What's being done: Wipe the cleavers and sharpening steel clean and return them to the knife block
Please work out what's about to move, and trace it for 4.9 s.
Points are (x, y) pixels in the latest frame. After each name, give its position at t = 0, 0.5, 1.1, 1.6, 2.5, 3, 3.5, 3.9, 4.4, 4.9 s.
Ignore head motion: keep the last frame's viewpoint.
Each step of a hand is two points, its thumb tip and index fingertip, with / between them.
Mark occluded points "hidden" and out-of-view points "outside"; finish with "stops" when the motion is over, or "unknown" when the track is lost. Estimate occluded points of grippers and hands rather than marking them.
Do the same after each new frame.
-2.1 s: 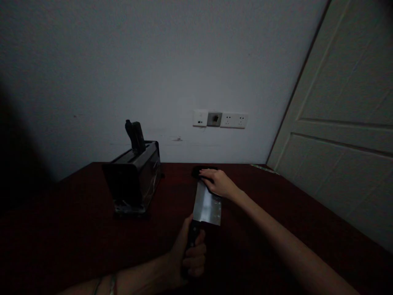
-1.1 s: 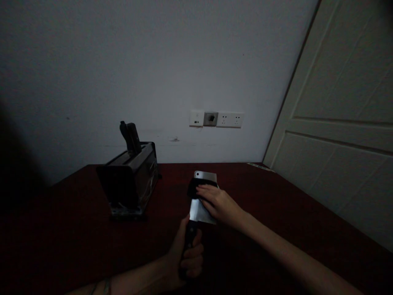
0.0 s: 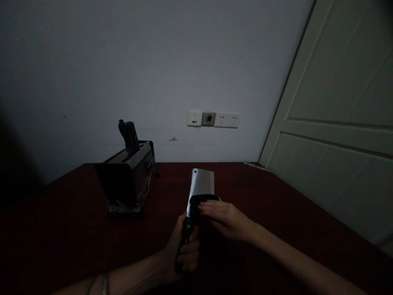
steel cleaver with black handle: (198, 210) (198, 211) (200, 211) (198, 211) (201, 211) (199, 214) (202, 214) (198, 213) (204, 214) (197, 201)
black and white cleaning cloth: (204, 206) (198, 193) (200, 172) (200, 203) (210, 180) (202, 208) (203, 173) (198, 192) (225, 159) (238, 155)
left hand: (184, 214)/(189, 239) (188, 214)/(191, 239) (188, 214)/(190, 241) (186, 216)/(190, 240) (187, 216)/(190, 240) (187, 217)/(190, 239) (189, 216)/(192, 245) (188, 216)/(191, 241) (190, 218)/(192, 250) (183, 209)/(186, 233)
right hand: (212, 221)/(199, 215) (202, 207)/(190, 201) (201, 181)/(193, 176) (204, 218)/(192, 211) (211, 189)/(204, 184) (205, 224)/(194, 215) (202, 183)/(195, 178) (198, 203)/(191, 197) (229, 149)/(226, 151) (240, 144)/(235, 146)

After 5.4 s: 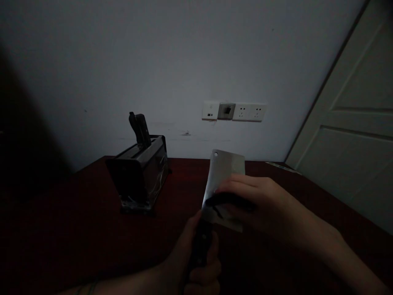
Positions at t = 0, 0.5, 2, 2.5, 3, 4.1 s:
steel cleaver with black handle: (215, 205) (217, 206) (224, 209) (221, 211) stops
black and white cleaning cloth: (230, 206) (232, 217) (226, 227) (220, 228) (230, 233) (227, 226)
left hand: (204, 216)/(208, 259) (206, 218)/(211, 261) (205, 224)/(213, 270) (206, 225)/(213, 270) (205, 226)/(215, 275) (208, 227)/(217, 269)
right hand: (228, 204)/(216, 202) (221, 217)/(217, 214) (214, 226)/(214, 224) (213, 225)/(212, 223) (217, 231)/(219, 230) (215, 226)/(214, 225)

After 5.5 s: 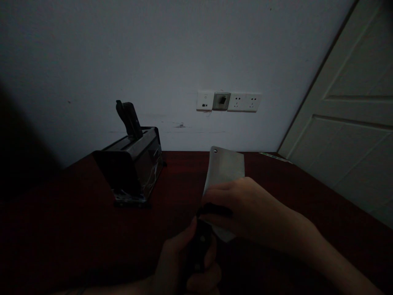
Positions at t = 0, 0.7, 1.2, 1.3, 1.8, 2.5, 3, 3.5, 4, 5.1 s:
steel cleaver with black handle: (216, 203) (215, 202) (217, 201) (217, 202) (220, 202) (213, 188) (209, 191) (204, 188) (203, 185) (207, 183)
black and white cleaning cloth: (218, 217) (226, 216) (223, 216) (220, 216) (279, 157) (290, 153) (292, 148) (271, 146) (269, 146) (258, 166)
left hand: (200, 219)/(209, 263) (200, 216)/(207, 260) (201, 215)/(209, 261) (201, 216)/(209, 259) (202, 212)/(208, 250) (198, 199)/(212, 223) (210, 203)/(214, 220) (211, 205)/(205, 214) (215, 210)/(206, 210) (223, 208)/(219, 215)
right hand: (208, 218)/(206, 215) (211, 216)/(211, 217) (211, 216)/(207, 214) (208, 214)/(204, 211) (262, 149)/(262, 144) (276, 142)/(274, 138) (278, 135)/(279, 132) (266, 132)/(263, 133) (263, 134)/(261, 134) (246, 158)/(243, 158)

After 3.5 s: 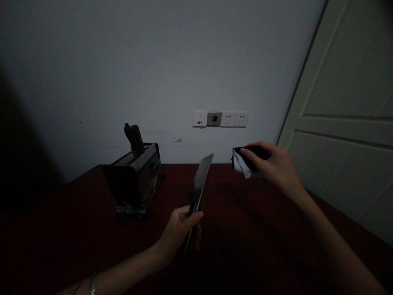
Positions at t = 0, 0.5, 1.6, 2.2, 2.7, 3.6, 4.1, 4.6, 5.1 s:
black and white cleaning cloth: (248, 160) (247, 160) (237, 176) (228, 204) (221, 213) (220, 215) (221, 215) (222, 213) (229, 202)
left hand: (203, 211)/(198, 221) (207, 217)/(200, 218) (213, 214)/(210, 222) (217, 219)/(215, 228) (218, 228)/(215, 235) (216, 228)/(214, 235) (215, 227)/(214, 233) (213, 223)/(212, 229) (208, 215)/(206, 223)
right hand: (242, 150)/(243, 149) (241, 151)/(242, 150) (228, 171)/(227, 170) (220, 205)/(213, 202) (214, 213)/(211, 214) (211, 216)/(209, 215) (212, 215)/(211, 215) (214, 212)/(208, 211) (217, 205)/(214, 200)

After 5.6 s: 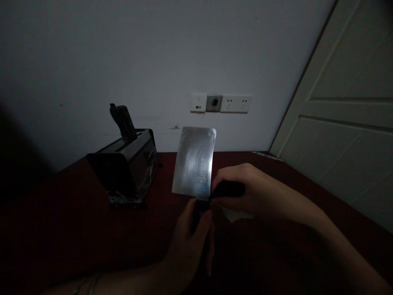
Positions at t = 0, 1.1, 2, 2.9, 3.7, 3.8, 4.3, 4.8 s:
steel cleaver with black handle: (194, 181) (194, 184) (198, 184) (193, 182) (193, 186) (194, 187) (196, 190) (197, 190)
black and white cleaning cloth: (230, 197) (228, 199) (214, 205) hidden (215, 205) (213, 204) (216, 206) (222, 207)
left hand: (212, 209)/(210, 218) (213, 214)/(212, 221) (216, 217)/(214, 218) (215, 214)/(211, 221) (214, 218)/(212, 222) (215, 219)/(212, 222) (216, 220)/(215, 223) (218, 220)/(215, 225)
right hand: (217, 202)/(210, 199) (217, 201)/(208, 201) (205, 204)/(204, 203) unknown

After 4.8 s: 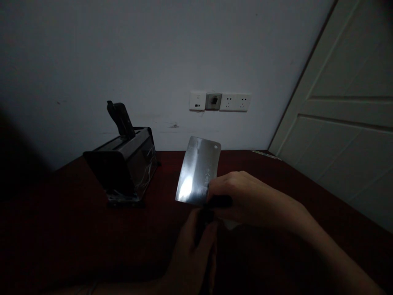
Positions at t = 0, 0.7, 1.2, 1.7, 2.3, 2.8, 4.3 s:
steel cleaver with black handle: (196, 189) (191, 183) (194, 183) (193, 182) (194, 180) (192, 159) (193, 164)
black and white cleaning cloth: (221, 206) (209, 197) (211, 195) (216, 194) (212, 190) (210, 166) (211, 170)
left hand: (217, 220)/(214, 224) (209, 206)/(209, 215) (211, 207)/(211, 215) (211, 205)/(211, 214) (211, 200)/(210, 208) (208, 175)/(204, 182) (209, 181)/(204, 187)
right hand: (214, 206)/(213, 210) (207, 197)/(199, 197) (206, 197)/(201, 197) (209, 196)/(203, 196) (207, 192)/(201, 191) (204, 167)/(199, 166) (204, 171)/(199, 168)

